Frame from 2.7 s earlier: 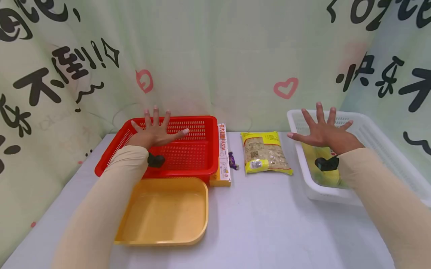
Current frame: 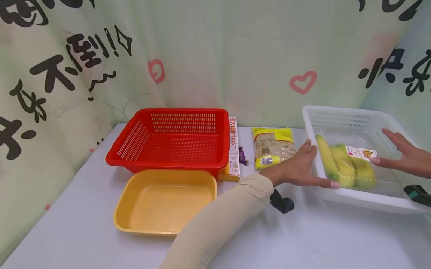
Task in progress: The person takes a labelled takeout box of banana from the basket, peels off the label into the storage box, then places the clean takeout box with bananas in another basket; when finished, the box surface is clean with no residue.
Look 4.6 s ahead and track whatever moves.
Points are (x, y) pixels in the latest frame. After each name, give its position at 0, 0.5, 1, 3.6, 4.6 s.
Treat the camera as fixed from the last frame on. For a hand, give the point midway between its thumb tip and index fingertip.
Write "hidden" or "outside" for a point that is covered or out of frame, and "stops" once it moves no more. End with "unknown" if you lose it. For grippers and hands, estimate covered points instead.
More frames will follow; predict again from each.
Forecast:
clear plastic box of bananas: (354, 164) (354, 164) (354, 164) (358, 138) (318, 149)
white banana label sticker: (361, 153) (361, 153) (361, 153) (369, 126) (328, 133)
left hand: (329, 162) (331, 163) (331, 164) (323, 138) (286, 115)

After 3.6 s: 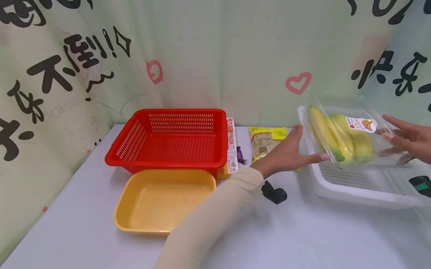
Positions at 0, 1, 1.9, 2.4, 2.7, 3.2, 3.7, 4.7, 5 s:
clear plastic box of bananas: (352, 136) (313, 147) (293, 165) (286, 181) (281, 187) (277, 201) (271, 213) (275, 223) (278, 225)
white banana label sticker: (362, 125) (323, 132) (299, 152) (292, 168) (288, 171) (285, 185) (279, 196) (282, 209) (282, 209)
left hand: (318, 137) (283, 115) (261, 141) (254, 161) (250, 167) (246, 183) (241, 194) (246, 211) (246, 212)
right hand: (383, 123) (343, 127) (322, 142) (314, 155) (308, 159) (302, 171) (296, 181) (292, 190) (290, 188)

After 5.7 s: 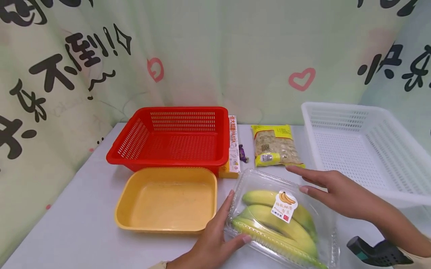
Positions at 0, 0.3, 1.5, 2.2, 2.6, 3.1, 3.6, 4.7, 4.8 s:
white banana label sticker: (284, 206) (284, 206) (284, 206) (284, 206) (284, 206) (285, 204) (287, 204) (290, 204) (298, 201)
right hand: (296, 180) (292, 192) (289, 194) (292, 194) (292, 192) (294, 190) (296, 190) (302, 189) (309, 180)

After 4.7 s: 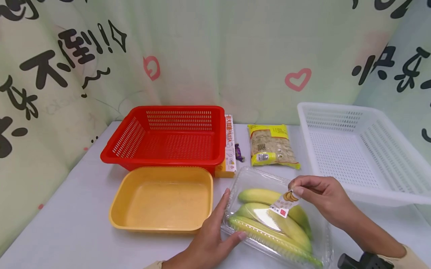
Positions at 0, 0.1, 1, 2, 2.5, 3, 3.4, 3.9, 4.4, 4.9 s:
white banana label sticker: (286, 203) (293, 199) (291, 178) (271, 175) (247, 175) (230, 174) (214, 177) (200, 181) (186, 188) (178, 196)
left hand: (242, 208) (242, 207) (243, 208) (223, 196) (201, 195) (171, 194) (150, 192) (142, 194) stops
right hand: (298, 188) (305, 179) (299, 171) (280, 169) (256, 168) (240, 167) (227, 169) (212, 172) (196, 178) (189, 189)

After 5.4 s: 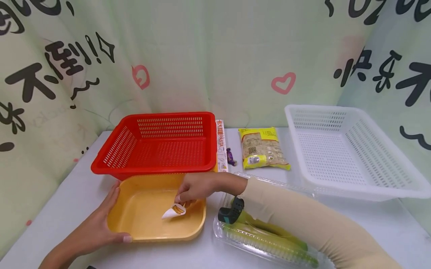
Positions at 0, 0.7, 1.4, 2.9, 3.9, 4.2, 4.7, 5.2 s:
left hand: (136, 205) (137, 205) (136, 204) (153, 202) (200, 199) (210, 202) (221, 205) (229, 212)
right hand: (184, 203) (191, 210) (185, 201) (218, 186) (280, 186) (303, 187) (331, 191) (321, 197)

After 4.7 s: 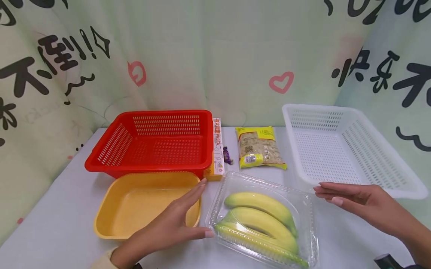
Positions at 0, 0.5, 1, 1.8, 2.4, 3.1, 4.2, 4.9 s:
clear plastic box of bananas: (262, 220) (262, 220) (261, 223) (259, 222) (251, 214) (234, 187) (184, 139) (167, 137)
left hand: (216, 204) (224, 211) (231, 218) (225, 215) (214, 210) (196, 186) (154, 149) (143, 141)
right hand: (327, 191) (317, 196) (303, 202) (303, 200) (299, 193) (283, 163) (232, 118) (207, 119)

